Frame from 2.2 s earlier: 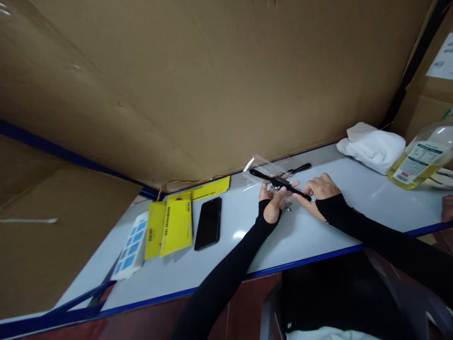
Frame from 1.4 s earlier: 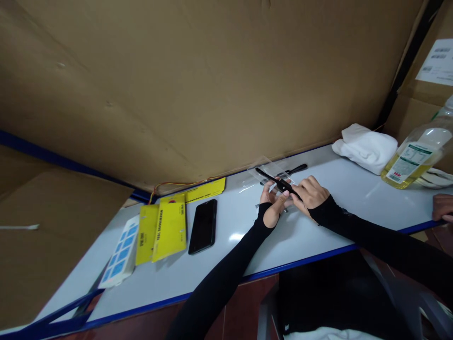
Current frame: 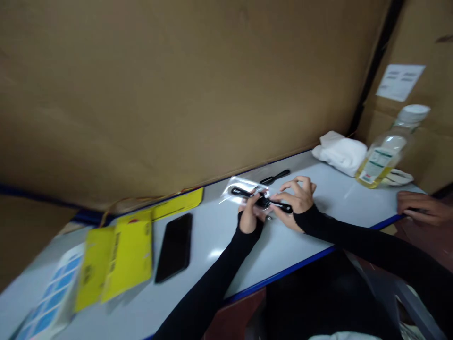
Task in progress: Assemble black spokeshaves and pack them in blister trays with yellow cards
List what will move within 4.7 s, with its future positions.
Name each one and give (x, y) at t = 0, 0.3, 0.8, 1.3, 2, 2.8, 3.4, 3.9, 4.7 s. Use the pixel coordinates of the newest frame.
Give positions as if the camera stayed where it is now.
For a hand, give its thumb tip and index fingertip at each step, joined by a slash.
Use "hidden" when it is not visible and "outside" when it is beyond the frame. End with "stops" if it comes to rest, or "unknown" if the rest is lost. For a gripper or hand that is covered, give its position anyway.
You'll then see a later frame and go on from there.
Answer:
black spokeshave: (262, 201) (256, 200) (255, 196) (256, 196) (256, 197) (264, 194) (270, 185) (267, 211) (272, 210)
clear plastic blister tray: (259, 202) (256, 200) (253, 195) (255, 195) (254, 197) (262, 197) (259, 197) (258, 217) (277, 218)
left hand: (261, 193)/(255, 191) (256, 191)/(250, 189) (248, 193)/(247, 181) (252, 188)/(250, 184) (254, 186)/(251, 184) (260, 184)/(267, 190) (233, 176)/(249, 180) (247, 185)/(277, 192) (282, 211)/(277, 202)
right hand: (274, 203)/(274, 201) (274, 206)/(284, 192) (274, 205)/(284, 199) (275, 208)/(283, 192) (280, 211)/(274, 199) (285, 202)/(279, 199) (281, 191)/(280, 194) (289, 180)/(282, 185) (280, 191)/(278, 181)

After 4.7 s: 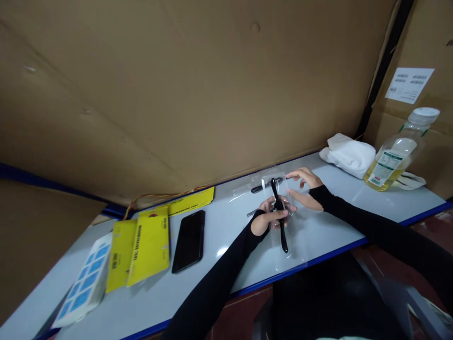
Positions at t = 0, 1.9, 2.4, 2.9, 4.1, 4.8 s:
black spokeshave: (280, 209) (277, 198) (282, 197) (282, 198) (282, 216) (288, 217)
clear plastic blister tray: (285, 217) (274, 197) (278, 195) (279, 197) (274, 228) (291, 228)
left hand: (290, 210)/(285, 202) (274, 193)/(275, 183) (279, 195)/(278, 186) (279, 195)/(279, 190) (277, 195)/(299, 210) (296, 213)/(295, 207)
right hand: (288, 191)/(286, 181) (287, 205)/(280, 193) (286, 204)/(285, 197) (283, 204)/(286, 198) (290, 216)/(288, 220) (292, 213)/(287, 212)

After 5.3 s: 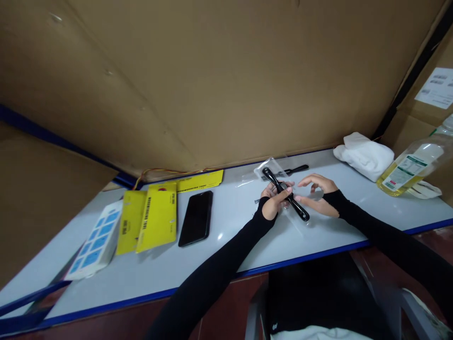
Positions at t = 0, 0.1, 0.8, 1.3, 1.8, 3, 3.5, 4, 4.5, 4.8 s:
black spokeshave: (285, 194) (284, 192) (284, 190) (281, 189) (282, 186) (299, 165) (319, 171) (294, 186) (287, 186) (281, 185)
clear plastic blister tray: (285, 195) (282, 192) (282, 187) (276, 186) (273, 184) (273, 187) (286, 213) stops
left hand: (293, 188)/(283, 183) (289, 185)/(277, 182) (284, 181)/(274, 181) (279, 178)/(272, 180) (276, 175)/(277, 176) (282, 177)/(272, 177) (285, 183)/(278, 179) (297, 182)/(291, 178) (288, 178)/(289, 180) (282, 171)/(285, 175)
right hand: (297, 198)/(298, 189) (293, 205)/(294, 194) (302, 194)/(299, 191) (298, 194)/(297, 194) (303, 190)/(298, 195) (316, 174)/(320, 183) (328, 185)/(331, 190) unknown

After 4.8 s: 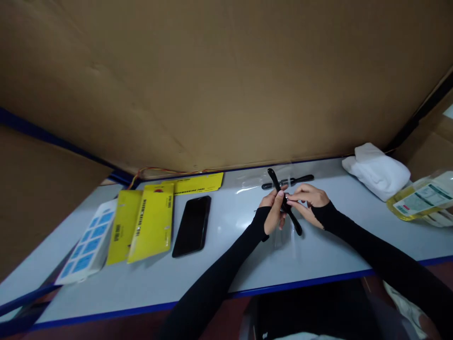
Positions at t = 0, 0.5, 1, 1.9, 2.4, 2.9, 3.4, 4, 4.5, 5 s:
black spokeshave: (285, 202) (289, 209) (289, 205) (289, 205) (290, 206) (291, 207) (292, 206) (293, 208) (293, 206) (291, 204)
left hand: (287, 190)/(289, 188) (291, 188)/(293, 201) (292, 192)/(292, 195) (293, 196)/(291, 195) (293, 197)/(291, 196) (294, 198)/(293, 198) (294, 197)/(294, 198) (297, 199)/(296, 200) (295, 197)/(298, 201) (289, 196)/(296, 197)
right hand: (289, 201)/(286, 201) (296, 199)/(288, 198) (298, 199)/(288, 194) (294, 202)/(294, 194) (299, 197)/(297, 188) (295, 206)/(293, 198) (299, 205)/(290, 202) (293, 211)/(293, 200) (294, 204)/(291, 206) (292, 207)/(291, 197)

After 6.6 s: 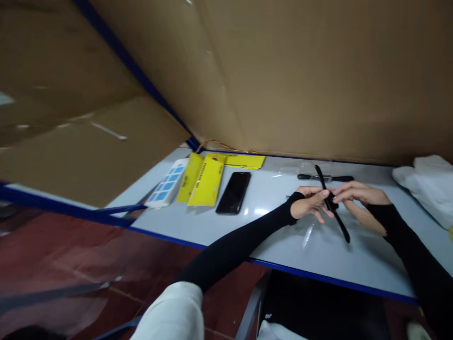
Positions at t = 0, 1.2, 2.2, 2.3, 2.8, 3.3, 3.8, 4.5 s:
small black blade clamp cap: hidden (329, 195) hidden hidden (332, 197) (333, 198) (335, 198) (354, 199)

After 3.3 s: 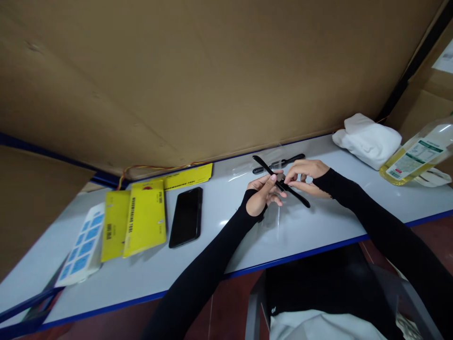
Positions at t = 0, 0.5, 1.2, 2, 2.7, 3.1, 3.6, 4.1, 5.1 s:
black spokeshave: (281, 183) (283, 183) (281, 181) (278, 179) (277, 186) (274, 190) (281, 191) (277, 198) (283, 190)
flat steel spokeshave blade: (280, 177) (281, 178) (281, 177) (296, 162) (292, 172) (288, 177) (291, 176) (289, 181) (286, 188)
small black blade clamp cap: (287, 180) (290, 180) (304, 174) (322, 157) (318, 163) (318, 166) (320, 166) hidden hidden
left hand: (279, 176)/(284, 174) (282, 180)/(284, 175) (278, 177)/(284, 171) (272, 174)/(279, 169) (268, 170)/(283, 177) (275, 176)/(286, 192) (285, 198)/(290, 190) (272, 196)/(288, 191) (279, 183)/(286, 183)
right hand: (290, 183)/(286, 185) (289, 178)/(289, 176) (281, 179)/(290, 177) (295, 156)/(301, 163) (292, 165)/(299, 171) (291, 172)/(292, 173) (291, 168)/(294, 171) unknown

